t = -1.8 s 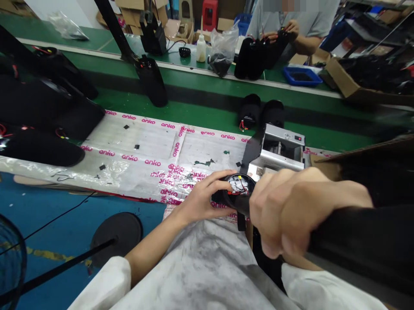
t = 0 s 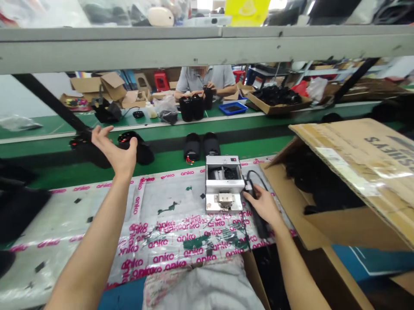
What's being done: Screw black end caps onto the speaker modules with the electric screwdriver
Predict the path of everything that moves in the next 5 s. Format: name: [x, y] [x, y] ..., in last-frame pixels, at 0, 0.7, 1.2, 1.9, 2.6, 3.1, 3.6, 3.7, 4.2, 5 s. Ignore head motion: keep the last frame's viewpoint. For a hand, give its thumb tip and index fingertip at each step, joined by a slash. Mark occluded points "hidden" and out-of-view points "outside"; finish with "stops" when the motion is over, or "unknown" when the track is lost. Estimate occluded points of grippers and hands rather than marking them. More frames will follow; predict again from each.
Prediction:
black electric screwdriver: [257, 214] [246, 211] stops
black cylindrical speaker module: [192, 147] [184, 149] [151, 208] [162, 222] [166, 228] [164, 222] stops
black end cap with strap: hidden hidden [272, 232] [218, 241] [210, 236] [207, 219] [201, 225] [203, 220] [194, 205] [189, 210]
right hand: [242, 190]/[246, 185] [282, 168]/[285, 166] [291, 214]/[312, 238] [219, 250]/[220, 225] [204, 250]/[209, 220] [207, 219]/[205, 208] [199, 221]/[197, 214] [207, 213]/[201, 208] [197, 201]/[191, 191] [196, 213]/[187, 199]

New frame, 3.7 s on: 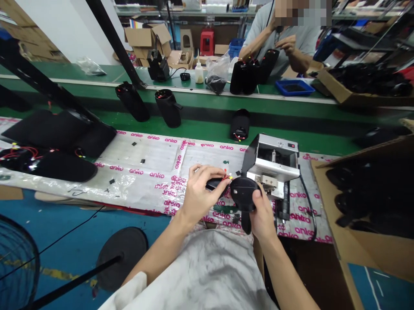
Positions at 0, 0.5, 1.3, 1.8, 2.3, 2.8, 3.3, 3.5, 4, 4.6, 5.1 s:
black end cap with strap: [245, 193] [248, 175] [244, 178] [241, 178] [241, 182] [238, 178] [231, 179] [241, 176] [237, 179] [225, 183] [213, 184]
left hand: [228, 177]/[225, 176] [228, 181]/[231, 183] [226, 180]/[229, 180] [224, 178]/[226, 177] [225, 185]/[228, 185] [224, 185]/[226, 186] [224, 183]/[225, 188] [227, 185]/[225, 187] [225, 186]/[223, 191] [214, 183]/[216, 183] [202, 173]/[217, 169]
right hand: [253, 188]/[242, 183] [257, 172]/[245, 162] [253, 183]/[242, 168] [250, 184]/[241, 168] [238, 192]/[236, 170] [230, 195]/[236, 167] [231, 196]/[234, 167] [252, 186]/[240, 170] [241, 196]/[240, 174] [216, 205]/[234, 179] [220, 194]/[231, 173]

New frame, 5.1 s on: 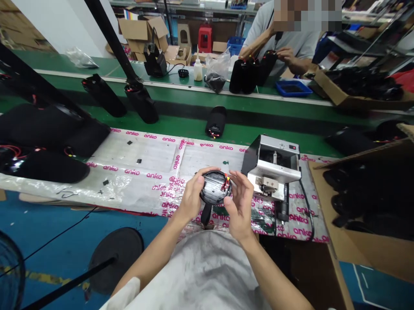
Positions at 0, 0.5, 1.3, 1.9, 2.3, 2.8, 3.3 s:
black electric screwdriver: [285, 203] [285, 203] [285, 203] [285, 203] [285, 203] [284, 198] [323, 198]
left hand: [203, 175]/[218, 171] [202, 172]/[216, 173] [198, 181]/[206, 178] [206, 175]/[206, 177] [209, 172]/[224, 179] [214, 169]/[227, 178] [215, 169]/[228, 177]
right hand: [221, 196]/[233, 174] [223, 195]/[229, 179] [222, 198]/[229, 181] [224, 194]/[226, 177] [227, 195]/[228, 185] [281, 192]/[284, 188] [332, 195]/[314, 192]

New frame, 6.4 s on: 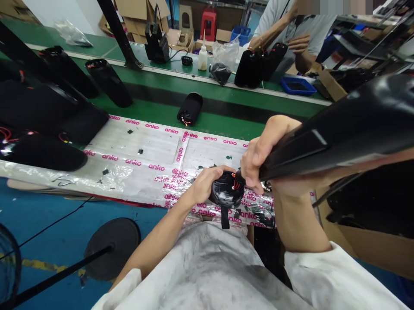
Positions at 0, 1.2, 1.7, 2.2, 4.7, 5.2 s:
black electric screwdriver: [336, 133] [357, 190] [369, 195] [395, 205] hidden [397, 148]
black cylindrical speaker module: [227, 189] [227, 189] [241, 192] [242, 193] [251, 194] [246, 196]
black end cap with strap: [227, 188] [227, 188] [241, 191] [242, 192] [251, 194] [246, 195]
left hand: [224, 168]/[234, 183] [220, 203]/[217, 194] [240, 213]/[233, 198] [239, 212]/[235, 198] [239, 183]/[248, 176] [257, 224]/[246, 177]

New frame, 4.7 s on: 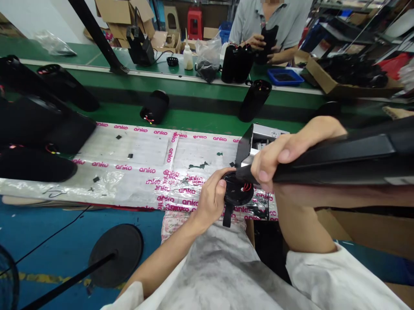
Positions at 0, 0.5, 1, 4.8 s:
black cylindrical speaker module: [237, 189] [234, 190] [233, 189] [166, 96]
black cylindrical speaker module: [155, 107] [155, 107] [155, 107] [151, 134]
black end cap with strap: [237, 188] [234, 189] [233, 187] [159, 81]
left hand: [224, 178]/[235, 171] [245, 218]/[234, 172] [242, 209]/[232, 170] [162, 149]/[142, 114]

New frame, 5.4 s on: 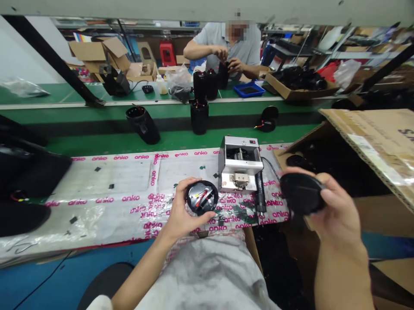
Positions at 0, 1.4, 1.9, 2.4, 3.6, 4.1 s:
black cylindrical speaker module: [202, 198] [206, 204] stops
black end cap with strap: [301, 193] [239, 189] [233, 189] [230, 194] stops
left hand: [212, 211]/[196, 181] [220, 199]/[220, 199] [216, 196]/[218, 198] [215, 194]/[217, 198] [214, 195]/[213, 191] [214, 197]/[215, 202]
right hand: [311, 185]/[307, 192] [250, 190]/[232, 177] [246, 192]/[225, 177] [242, 199]/[226, 181] [238, 201]/[225, 184] [237, 205]/[226, 182]

